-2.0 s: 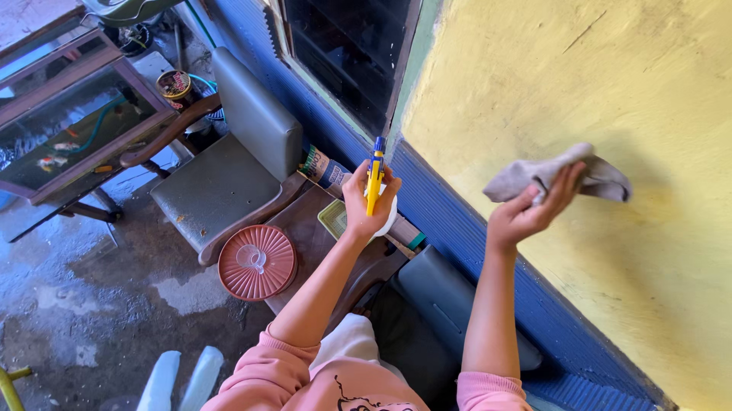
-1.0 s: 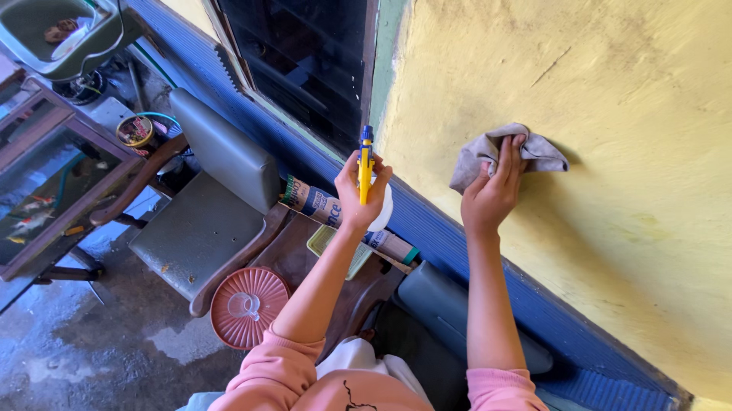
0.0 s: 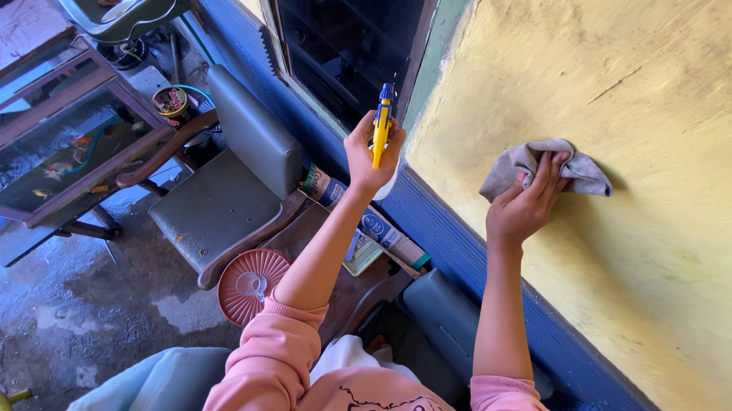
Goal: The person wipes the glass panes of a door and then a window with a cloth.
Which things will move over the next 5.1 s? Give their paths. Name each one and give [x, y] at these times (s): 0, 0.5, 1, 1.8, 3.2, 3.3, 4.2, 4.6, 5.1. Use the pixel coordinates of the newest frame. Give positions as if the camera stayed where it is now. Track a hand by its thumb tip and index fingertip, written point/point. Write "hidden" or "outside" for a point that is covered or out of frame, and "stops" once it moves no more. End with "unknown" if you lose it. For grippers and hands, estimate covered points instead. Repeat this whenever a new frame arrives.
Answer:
white spray bottle with yellow and blue trigger head: [382, 158] [365, 152] [347, 119] [333, 111] [309, 103] [305, 108] [307, 98] [298, 101] [283, 111]
grey cleaning cloth: [544, 170] [493, 166] [436, 138] [403, 43] outside outside outside outside outside
left hand: [403, 134]/[393, 129] [385, 127]/[375, 124] [368, 88]/[356, 89] [353, 76]/[342, 79] [318, 73]/[312, 76] [315, 78]/[310, 80] [318, 71]/[311, 73] [306, 76]/[301, 78] [290, 84]/[286, 87]
right hand: [524, 172]/[547, 153] [479, 179]/[501, 156] [431, 153]/[443, 129] [386, 62]/[395, 34] outside outside outside outside outside

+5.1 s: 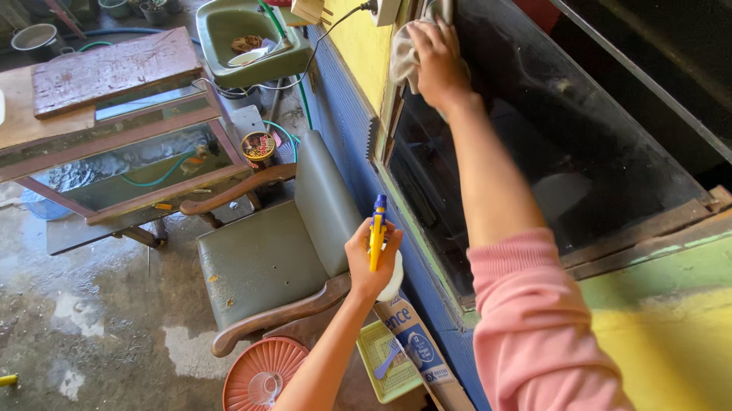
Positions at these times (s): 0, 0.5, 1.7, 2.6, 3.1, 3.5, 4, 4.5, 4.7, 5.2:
white spray bottle with yellow and blue trigger head: [380, 258] [398, 279] [392, 308] [392, 340] [392, 336] [388, 342] [385, 347] [378, 352] [379, 356] outside
grey cleaning cloth: [416, 50] [511, 226] [501, 203] [493, 251] [477, 230] [421, 166] [459, 266] [415, 203] [392, 238] [503, 377]
left hand: [400, 229]/[393, 229] [416, 256]/[409, 257] [408, 288]/[401, 286] [407, 326]/[400, 325] [410, 322]/[401, 321] [405, 330]/[396, 327] [402, 340]/[393, 336] [393, 344]/[384, 342] [395, 345]/[386, 344] outside
right hand: [417, 62]/[410, 26] [487, 238]/[497, 219] [476, 204]/[491, 187] [481, 258]/[495, 241] [468, 237]/[467, 218] [408, 177]/[407, 159] [446, 274]/[443, 258] [400, 209]/[403, 201] [385, 247]/[381, 239] [489, 399]/[487, 380]

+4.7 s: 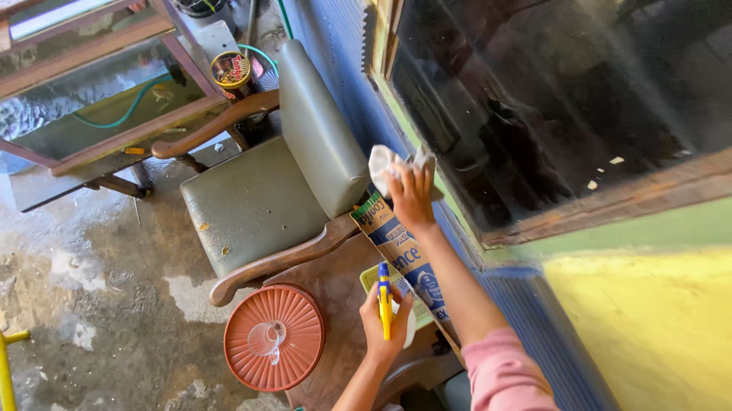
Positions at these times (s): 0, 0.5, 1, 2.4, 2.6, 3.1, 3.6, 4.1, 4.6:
white spray bottle with yellow and blue trigger head: [390, 313] [446, 407] outside outside outside outside outside outside outside
grey cleaning cloth: [400, 170] [560, 342] outside outside outside outside hidden hidden hidden
left hand: [409, 300]/[399, 299] [481, 389]/[465, 382] outside outside outside outside outside outside outside
right hand: [392, 182]/[387, 172] [537, 367]/[539, 347] outside unknown

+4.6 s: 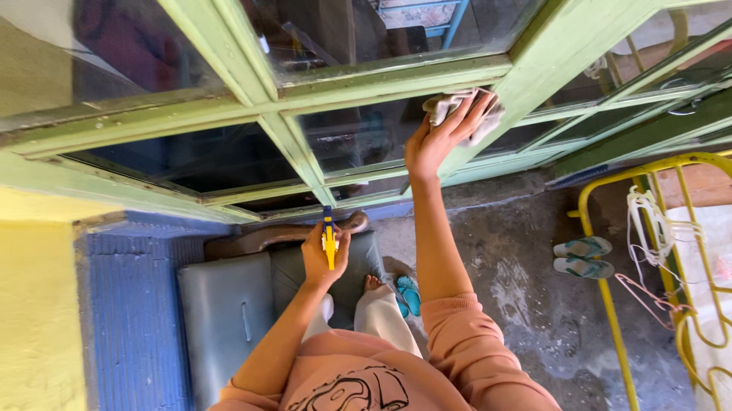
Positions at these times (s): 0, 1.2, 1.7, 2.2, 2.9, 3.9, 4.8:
white spray bottle with yellow and blue trigger head: [329, 248] [312, 268] [312, 264] [306, 262] [304, 255] [302, 269] [343, 237]
grey cleaning cloth: [464, 114] [320, 157] [434, 144] [322, 174] [354, 177] [321, 188] [393, 239]
left hand: [346, 233]/[336, 233] [324, 253]/[315, 252] [325, 253]/[317, 251] [319, 253]/[311, 251] [318, 249]/[310, 246] [320, 264]/[313, 262] [363, 236]/[354, 227]
right hand: [433, 123]/[468, 97] [315, 179]/[322, 144] [416, 150]/[456, 140] [311, 190]/[324, 162] [353, 179]/[375, 162] [338, 183]/[346, 176] [413, 236]/[407, 228]

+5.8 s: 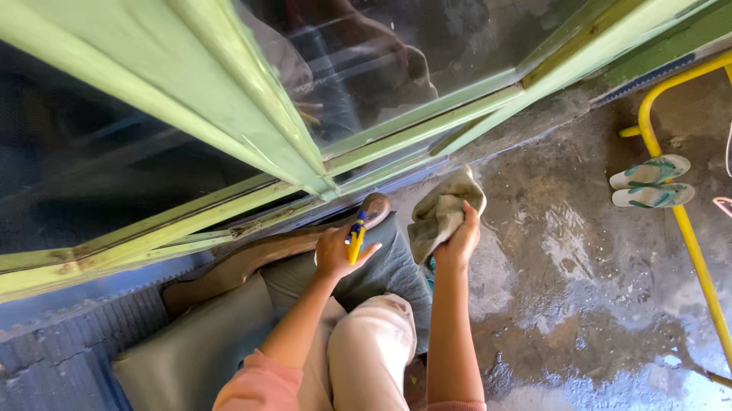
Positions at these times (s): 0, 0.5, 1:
white spray bottle with yellow and blue trigger head: [349, 244] [357, 251] [366, 242]
grey cleaning cloth: [445, 211] [437, 152] [402, 183]
right hand: [470, 203]/[461, 192] [423, 156]/[425, 135] [393, 194]/[431, 193]

